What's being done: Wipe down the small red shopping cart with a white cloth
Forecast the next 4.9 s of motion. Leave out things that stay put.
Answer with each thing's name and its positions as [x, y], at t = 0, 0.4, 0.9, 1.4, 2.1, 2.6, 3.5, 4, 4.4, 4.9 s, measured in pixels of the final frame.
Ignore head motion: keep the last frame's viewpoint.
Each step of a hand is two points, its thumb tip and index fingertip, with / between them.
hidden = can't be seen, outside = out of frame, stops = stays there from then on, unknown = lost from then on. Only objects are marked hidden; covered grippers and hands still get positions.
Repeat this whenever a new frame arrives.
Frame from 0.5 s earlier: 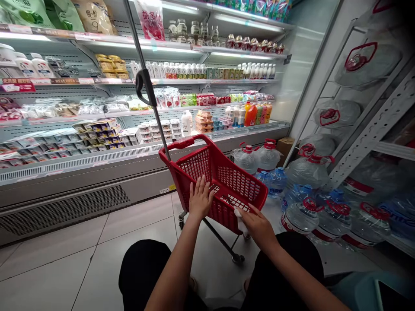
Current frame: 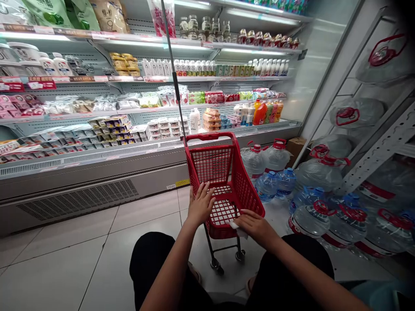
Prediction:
small red shopping cart: [220, 188] [220, 184] [222, 189] [230, 190] [233, 190] [235, 189] [235, 186] [233, 185] stops
white cloth: [236, 226] [235, 222] [217, 228] [245, 200] [269, 192] [250, 202] [263, 187] [278, 177] [277, 178] [240, 192]
left hand: [213, 198]/[214, 188] [220, 204]/[220, 193] [201, 209]/[204, 195] [216, 206]/[211, 195] [215, 203]/[218, 195] [218, 204]/[220, 197] [224, 202]/[223, 195] [225, 201]/[224, 195] [223, 199]/[223, 193] [224, 198]/[223, 193]
right hand: [241, 223]/[234, 223] [238, 221]/[232, 219] [221, 224]/[214, 225] [252, 196]/[241, 196] [279, 190]/[264, 188] [249, 198]/[244, 196] [269, 192]/[259, 181] [287, 185]/[279, 171] [290, 181]/[274, 170] [250, 197]/[236, 187]

